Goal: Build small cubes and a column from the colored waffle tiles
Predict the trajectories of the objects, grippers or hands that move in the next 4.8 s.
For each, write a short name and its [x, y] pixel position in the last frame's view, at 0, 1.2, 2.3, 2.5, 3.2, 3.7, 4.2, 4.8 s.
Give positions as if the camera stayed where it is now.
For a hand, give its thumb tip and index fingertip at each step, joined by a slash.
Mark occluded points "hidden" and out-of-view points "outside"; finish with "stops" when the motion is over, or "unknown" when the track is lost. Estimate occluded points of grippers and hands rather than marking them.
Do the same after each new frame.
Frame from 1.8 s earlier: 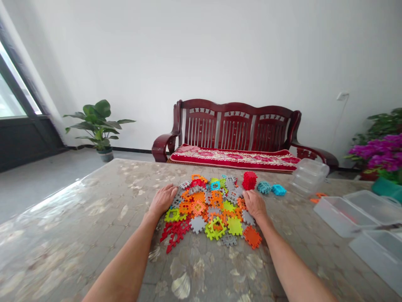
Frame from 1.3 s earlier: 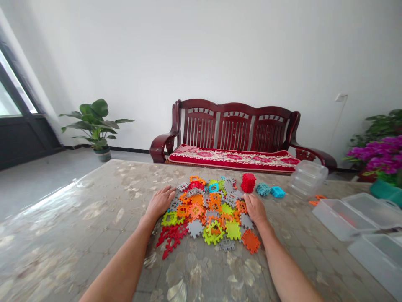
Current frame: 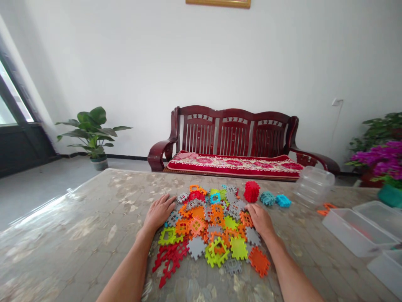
orange window waffle tile: [199, 190] [204, 189] [262, 202] [251, 203] [249, 212] [248, 219] stops
blue frame waffle tile: [215, 198] [215, 198] [215, 198] [215, 198] [215, 198] [226, 192] [233, 201] [235, 198]
right hand: [249, 204]/[245, 209] [209, 195]/[202, 185] [257, 202]/[263, 198] [247, 205]/[252, 199] [219, 194]/[218, 189] [232, 191]/[228, 185] [238, 204]/[234, 195] [235, 202]/[236, 191]

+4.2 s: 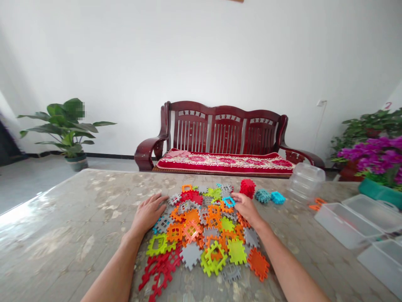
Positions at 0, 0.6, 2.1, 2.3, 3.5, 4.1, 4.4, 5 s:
blue frame waffle tile: [229, 201] [231, 198] [276, 195] stops
red waffle tile: [190, 196] [190, 196] [190, 196] [190, 196] [190, 196] [191, 196] [191, 195] [221, 199]
right hand: [233, 204]/[229, 194] [230, 202]/[231, 190] [272, 198]/[281, 194] [272, 198]/[280, 194] [223, 199]/[218, 189] [194, 193]/[190, 191] [193, 201]/[188, 192] [227, 194]/[222, 199]

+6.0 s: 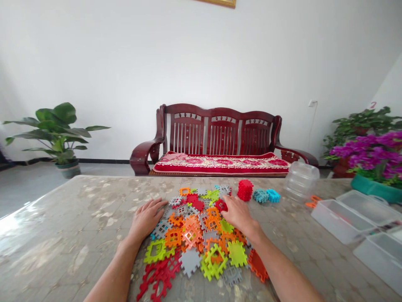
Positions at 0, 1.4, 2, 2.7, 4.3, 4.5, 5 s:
red waffle tile: [221, 206] [245, 183] [246, 183] [246, 183] [246, 183] [246, 183] hidden
red waffle tile: [198, 205] [198, 205] [198, 205] [198, 205] [201, 197] [203, 195] [247, 177]
right hand: [226, 212]/[223, 202] [248, 183]/[250, 179] [249, 210]/[244, 207] [248, 211]/[243, 208] [205, 204]/[199, 195] [206, 201]/[200, 188] [251, 181]/[241, 167]

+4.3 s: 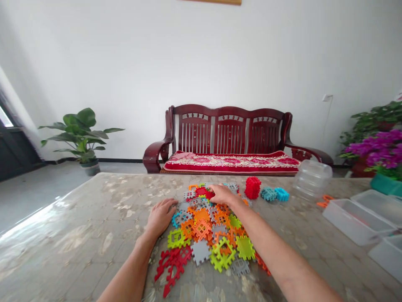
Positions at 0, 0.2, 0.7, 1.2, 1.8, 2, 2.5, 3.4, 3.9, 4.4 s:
red waffle tile: [209, 194] [211, 192] [255, 175] [254, 179] stops
right hand: [213, 200]/[207, 191] [214, 197]/[208, 185] [258, 178]/[248, 166] [251, 181]/[254, 166] [248, 186]/[250, 175] [248, 182]/[253, 171] [234, 214]/[230, 205] [233, 210]/[232, 197] [231, 212]/[229, 199] [220, 223]/[214, 208]

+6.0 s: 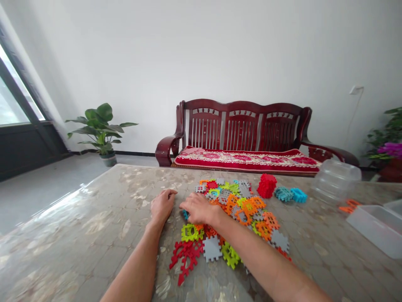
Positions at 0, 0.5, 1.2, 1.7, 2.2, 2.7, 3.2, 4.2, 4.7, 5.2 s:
blue arch waffle tile: [185, 214] [210, 192] [247, 198] [278, 184] [302, 192] stops
right hand: [189, 217]/[184, 213] [214, 191]/[212, 189] [248, 202]/[249, 194] [276, 189]/[283, 180] [299, 192]/[309, 188] [302, 192]/[307, 189] [296, 197]/[291, 193] [271, 200]/[264, 197] [255, 198]/[251, 193] [211, 215]/[206, 190]

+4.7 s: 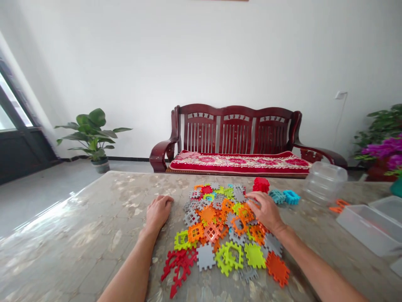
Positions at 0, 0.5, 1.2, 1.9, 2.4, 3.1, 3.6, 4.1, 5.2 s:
solid orange waffle tile: [209, 214] [207, 211] [226, 193] [236, 197] stops
blue lattice waffle tile: hidden hidden [214, 207] [210, 206] [233, 200] [238, 203] [251, 187] [292, 190] [293, 193]
solid light blue waffle tile: hidden hidden [211, 197] [217, 199] [223, 200] [225, 205] stops
right hand: [249, 201]/[245, 197] [205, 221]/[200, 195] [228, 193]/[223, 183] [216, 210]/[210, 203] [240, 201]/[230, 190] [244, 207]/[236, 195] [257, 194]/[257, 182] [294, 193]/[304, 187] [249, 205]/[244, 205]

